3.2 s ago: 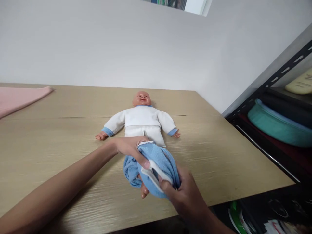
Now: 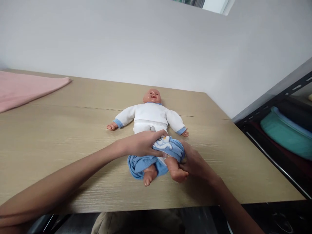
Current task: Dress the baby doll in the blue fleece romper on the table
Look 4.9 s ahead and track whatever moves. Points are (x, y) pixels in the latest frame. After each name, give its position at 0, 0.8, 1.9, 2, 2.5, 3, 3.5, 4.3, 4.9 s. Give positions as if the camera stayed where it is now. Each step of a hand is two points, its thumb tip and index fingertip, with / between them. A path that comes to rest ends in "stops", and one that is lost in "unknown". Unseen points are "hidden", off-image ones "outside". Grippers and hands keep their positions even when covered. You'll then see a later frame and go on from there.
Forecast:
blue fleece romper: (156, 156) (151, 147) (152, 143) (152, 143) (149, 133) (150, 136) (150, 133) stops
left hand: (166, 155)/(168, 141) (137, 140)/(139, 137) (139, 128)/(136, 128) (139, 130)/(136, 131) (139, 116)/(137, 121) (136, 122)/(135, 123) (142, 117)/(138, 115) (138, 114)/(141, 118) (135, 122)/(135, 123)
right hand: (176, 161)/(174, 148) (165, 133)/(165, 135) (166, 127)/(165, 128) (166, 128)/(164, 129) (163, 119)/(163, 120) (168, 123)/(164, 120) (162, 119)/(163, 117) (169, 118)/(165, 118) (168, 129)/(167, 127)

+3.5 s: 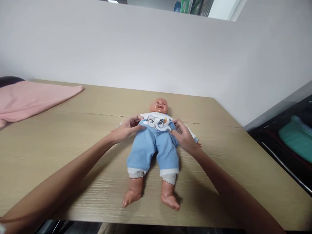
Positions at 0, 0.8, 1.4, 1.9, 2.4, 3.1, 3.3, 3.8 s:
left hand: (147, 126)/(144, 124) (143, 122)/(146, 125) (140, 130)/(140, 130) (144, 128)/(144, 131) (137, 120)/(144, 122) (140, 119)/(139, 121) (137, 119)/(137, 123) (135, 117)/(134, 120)
right hand: (167, 128)/(168, 125) (174, 126)/(170, 125) (173, 138)/(172, 135) unknown

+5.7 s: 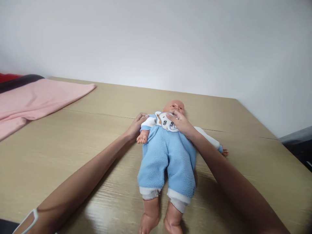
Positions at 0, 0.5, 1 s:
blue fleece romper: (168, 151) (171, 153) (175, 158)
right hand: (164, 113)/(169, 116) (172, 115)/(175, 117) (177, 120)/(179, 123)

